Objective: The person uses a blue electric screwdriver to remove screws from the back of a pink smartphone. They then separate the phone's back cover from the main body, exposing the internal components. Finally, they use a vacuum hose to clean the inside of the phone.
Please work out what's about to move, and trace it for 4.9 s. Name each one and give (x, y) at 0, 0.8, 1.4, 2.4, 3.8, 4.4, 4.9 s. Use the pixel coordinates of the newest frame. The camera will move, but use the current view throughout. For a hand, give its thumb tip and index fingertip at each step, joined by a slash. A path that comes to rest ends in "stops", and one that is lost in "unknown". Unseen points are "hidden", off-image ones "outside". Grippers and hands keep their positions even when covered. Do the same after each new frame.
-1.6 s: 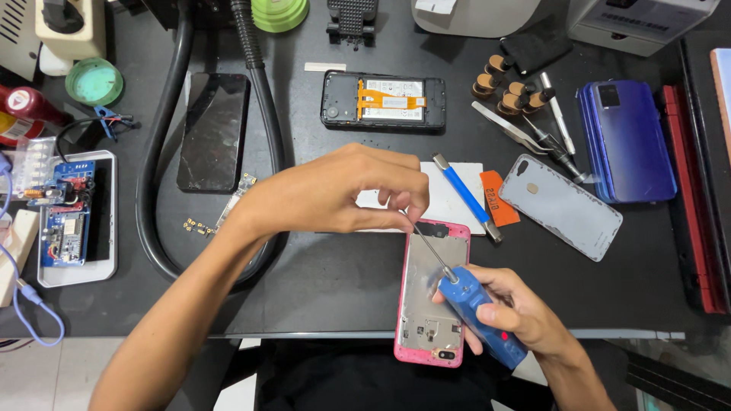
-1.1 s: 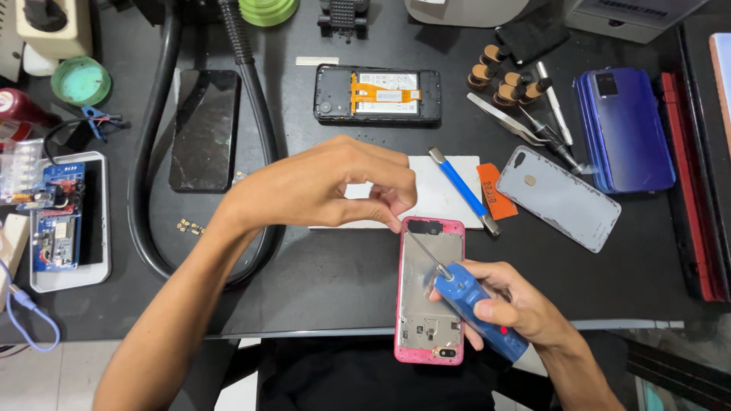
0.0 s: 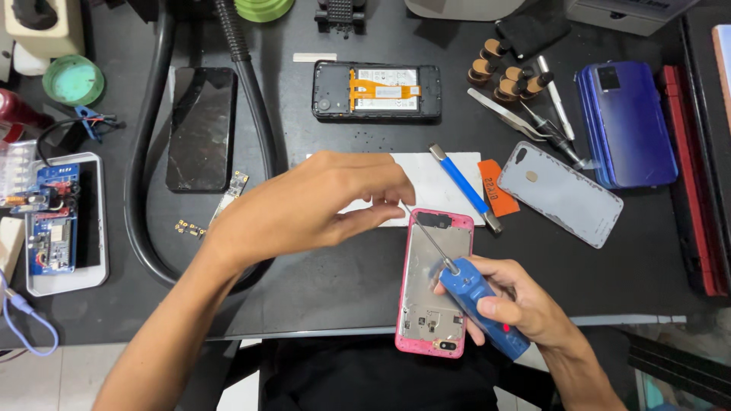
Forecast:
blue electric screwdriver: (482, 306) (479, 304) (481, 306) (503, 268) (497, 242) (505, 259) (524, 251)
pink phone back frame: (434, 283) (432, 282) (432, 285) (428, 186) (383, 202) (377, 214) (377, 213)
smartphone main body with black screen: (434, 283) (432, 282) (432, 285) (428, 186) (383, 202) (377, 214) (377, 213)
left hand: (397, 217)/(400, 201) (391, 213)/(386, 191) (388, 209)/(392, 193) (408, 199)/(425, 173) (353, 144)/(413, 201) (352, 150)/(426, 195) (341, 139)/(423, 184)
right hand: (484, 307)/(443, 292) (474, 302)/(438, 289) (481, 309)/(441, 293) (514, 266)/(474, 235) (470, 254)/(492, 215) (473, 270)/(496, 231) (491, 260)/(514, 221)

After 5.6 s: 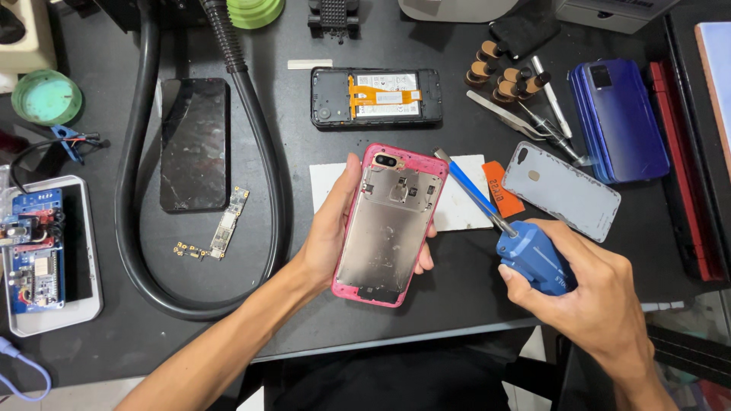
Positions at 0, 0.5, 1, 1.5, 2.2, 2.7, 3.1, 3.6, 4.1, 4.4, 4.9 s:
blue electric screwdriver: (535, 258) (552, 252) (467, 274) (472, 278) (520, 272) (657, 241) (643, 229) (633, 229) (651, 247) stops
pink phone back frame: (389, 226) (384, 218) (362, 200) (359, 200) (372, 214) (393, 248) (407, 240) (407, 200) (495, 210) (493, 144) (405, 160)
smartphone main body with black screen: (389, 226) (384, 218) (362, 200) (359, 200) (372, 214) (393, 248) (407, 240) (407, 200) (486, 189) (466, 145) (389, 160)
left hand: (351, 156)/(431, 196) (344, 151)/(426, 191) (328, 140)/(385, 178) (331, 143)/(382, 188) (379, 181)/(407, 189) (415, 210)/(423, 208) (434, 222)/(426, 190) (429, 176)/(428, 141) (458, 205)/(513, 172) (406, 166)/(433, 92) (414, 176)/(395, 121)
right hand: (503, 268)/(523, 228) (517, 260)/(542, 215) (447, 297)/(452, 248) (452, 305)/(455, 247) (483, 299)/(509, 246) (623, 244)/(676, 222) (614, 241)/(671, 194) (609, 240)/(664, 191) (616, 187)/(494, 207) (494, 201)/(468, 167) (423, 251)/(405, 189)

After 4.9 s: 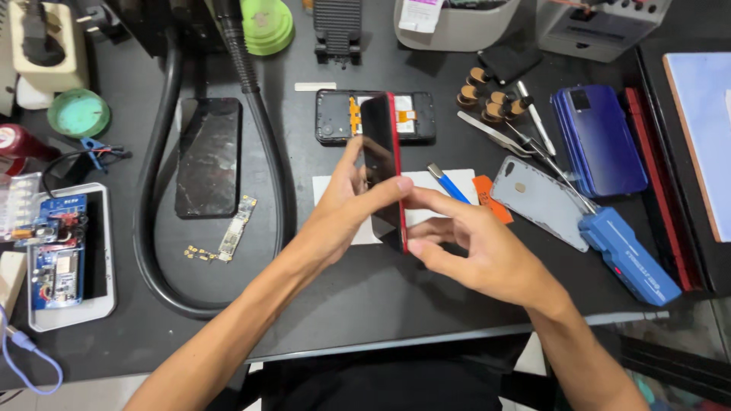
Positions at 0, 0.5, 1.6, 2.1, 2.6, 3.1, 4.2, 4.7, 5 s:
pink phone back frame: (397, 171) (412, 177) (422, 183) (426, 187) (440, 201) (447, 172) (414, 209) (407, 224) (398, 223)
smartphone main body with black screen: (384, 171) (388, 176) (393, 180) (397, 182) (415, 193) (422, 196) (414, 231) (392, 229) (380, 232)
left hand: (405, 185)/(390, 138) (417, 199)/(397, 138) (398, 181)/(367, 126) (397, 184)/(371, 126) (415, 204)/(401, 135) (433, 243)/(411, 147) (399, 260)/(447, 201) (372, 265)/(457, 219) (372, 248)/(468, 244)
right hand: (413, 252)/(398, 197) (414, 250)/(403, 199) (409, 246)/(397, 197) (412, 244)/(401, 206) (441, 208)/(431, 192) (477, 213)/(477, 184) (482, 231)/(463, 214) (465, 253)/(445, 242) (448, 279)/(419, 247)

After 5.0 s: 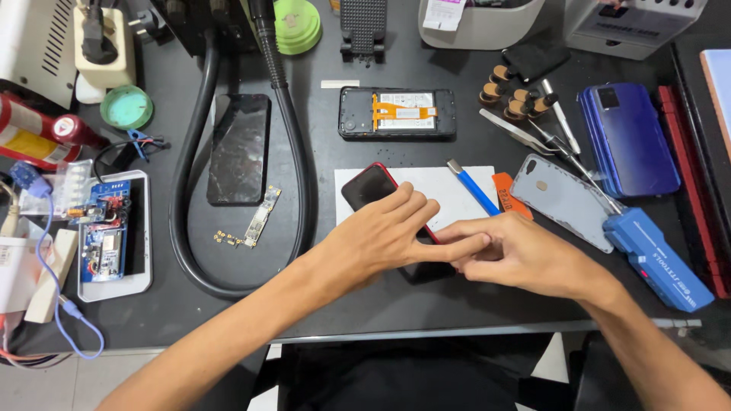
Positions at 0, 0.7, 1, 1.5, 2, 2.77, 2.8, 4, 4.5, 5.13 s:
pink phone back frame: (416, 215) (435, 170) (408, 160) (405, 166) (400, 164) (391, 165) (391, 165) (403, 167) (456, 189) (475, 227)
smartphone main body with black screen: (397, 223) (414, 172) (401, 160) (397, 169) (388, 167) (386, 168) (386, 169) (384, 168) (426, 182) (448, 220)
left hand: (389, 238)/(484, 234) (428, 201)/(402, 137) (416, 163)/(405, 148) (411, 166)/(397, 154) (418, 175)/(381, 148) (387, 152)/(394, 156) (387, 152)/(394, 156) (422, 182)/(382, 148) (427, 185)/(402, 129) (475, 258)/(442, 169)
right hand: (464, 271)/(436, 240) (463, 249)/(450, 210) (446, 249)/(444, 199) (448, 235)/(444, 199) (444, 233)/(444, 203) (434, 230)/(438, 195) (434, 230)/(438, 196) (443, 234)/(444, 213) (449, 235)/(449, 231) (494, 175)/(487, 166)

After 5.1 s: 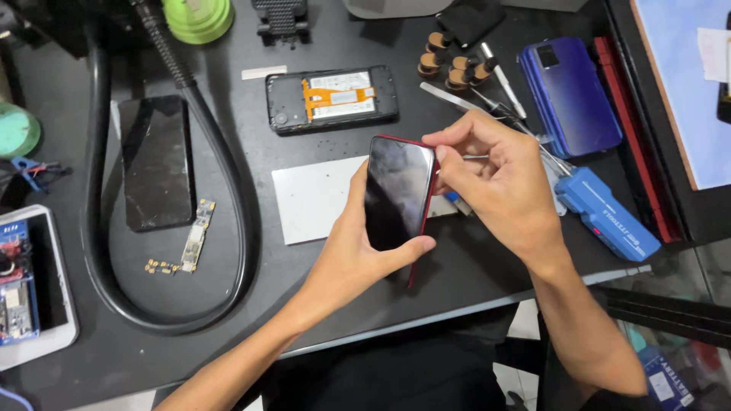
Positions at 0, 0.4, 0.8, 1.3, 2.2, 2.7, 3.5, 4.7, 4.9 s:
pink phone back frame: (426, 211) (395, 193) (424, 188) (429, 193) (451, 197) (463, 210) (399, 185) (517, 202) (511, 198)
smartphone main body with black screen: (397, 208) (395, 192) (429, 187) (431, 191) (437, 208) (435, 213) (400, 209) (376, 194) (384, 200)
left hand: (430, 244)/(384, 153) (411, 210)/(398, 132) (449, 222)/(433, 124) (455, 218)/(440, 137) (466, 231)/(455, 144) (410, 262)/(450, 150) (364, 226)/(432, 156) (359, 217)/(430, 154) (358, 232)/(446, 166)
right hand: (437, 153)/(429, 144) (441, 246)/(444, 193) (443, 277)/(445, 202) (448, 275)/(451, 207) (503, 267)/(487, 203) (523, 233)/(508, 170) (473, 205)/(453, 183) (512, 144)/(487, 134) (498, 147)/(484, 128)

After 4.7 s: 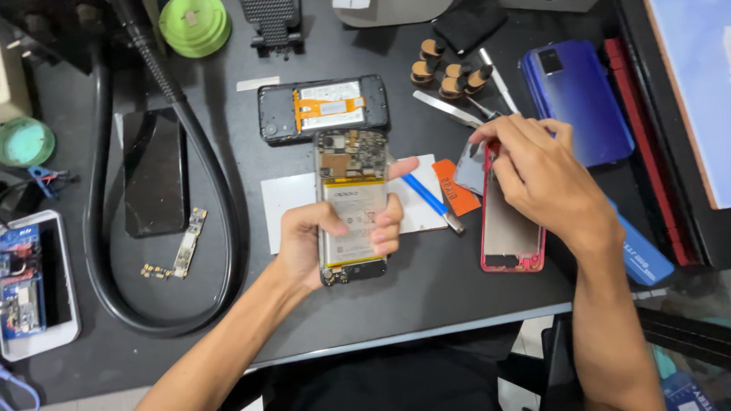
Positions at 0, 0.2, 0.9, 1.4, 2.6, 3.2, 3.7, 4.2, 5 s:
pink phone back frame: (512, 215) (502, 211) (496, 207) stops
smartphone main body with black screen: (352, 207) (361, 212) (355, 209) (351, 208) (367, 205) (356, 199) (301, 174) (302, 169) (345, 148)
white phone battery with yellow edges: (354, 223) (359, 230) (349, 226) (344, 221) (505, 196) (494, 199) (464, 203) stops
left hand: (329, 231)/(414, 165) (329, 246)/(429, 178) (350, 188)/(407, 164) (321, 165)/(385, 158) (322, 152)/(409, 152) (296, 151)/(402, 142) (230, 144)/(341, 110) (230, 143)/(329, 109) (203, 137)/(252, 89)
right hand: (504, 155)/(478, 143) (484, 159)/(471, 138) (387, 261)/(386, 239) (365, 269)/(369, 250) (532, 216)/(534, 213) (494, 240)/(487, 214) (359, 253)/(371, 227) (344, 251)/(346, 221) (407, 180)/(407, 144)

